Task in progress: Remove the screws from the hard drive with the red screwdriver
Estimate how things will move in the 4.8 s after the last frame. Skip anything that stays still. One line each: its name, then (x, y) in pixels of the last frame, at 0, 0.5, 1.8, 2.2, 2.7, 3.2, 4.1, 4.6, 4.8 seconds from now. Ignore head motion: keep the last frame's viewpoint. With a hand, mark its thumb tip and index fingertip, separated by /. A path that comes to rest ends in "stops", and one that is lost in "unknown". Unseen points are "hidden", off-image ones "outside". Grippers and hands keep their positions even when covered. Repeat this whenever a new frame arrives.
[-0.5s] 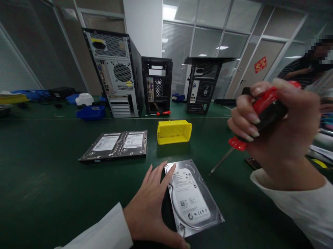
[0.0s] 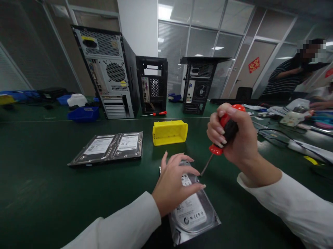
red and black screwdriver: (221, 138) (220, 140) (216, 142) (214, 139) (214, 141) stops
right hand: (225, 107)/(227, 120) (224, 108)/(227, 121) (227, 109)/(222, 119) (236, 100)/(216, 115) (237, 100)/(213, 112) (241, 100)/(209, 115) (232, 115)/(218, 120) (238, 108)/(220, 122) (240, 109)/(222, 120)

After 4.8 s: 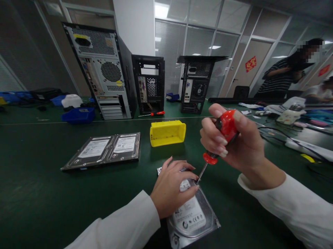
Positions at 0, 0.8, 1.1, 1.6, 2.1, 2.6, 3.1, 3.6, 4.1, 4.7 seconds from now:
red and black screwdriver: (215, 145) (215, 146) (217, 144) (212, 144) (212, 143) (208, 143) (212, 142) (213, 142) stops
right hand: (240, 109)/(221, 121) (239, 98)/(212, 124) (234, 113)/(221, 123) (233, 107)/(213, 121) (234, 102)/(211, 121) (229, 105)/(201, 118) (236, 101)/(203, 114) (232, 107)/(209, 113) (224, 118)/(208, 115) (232, 107)/(213, 118)

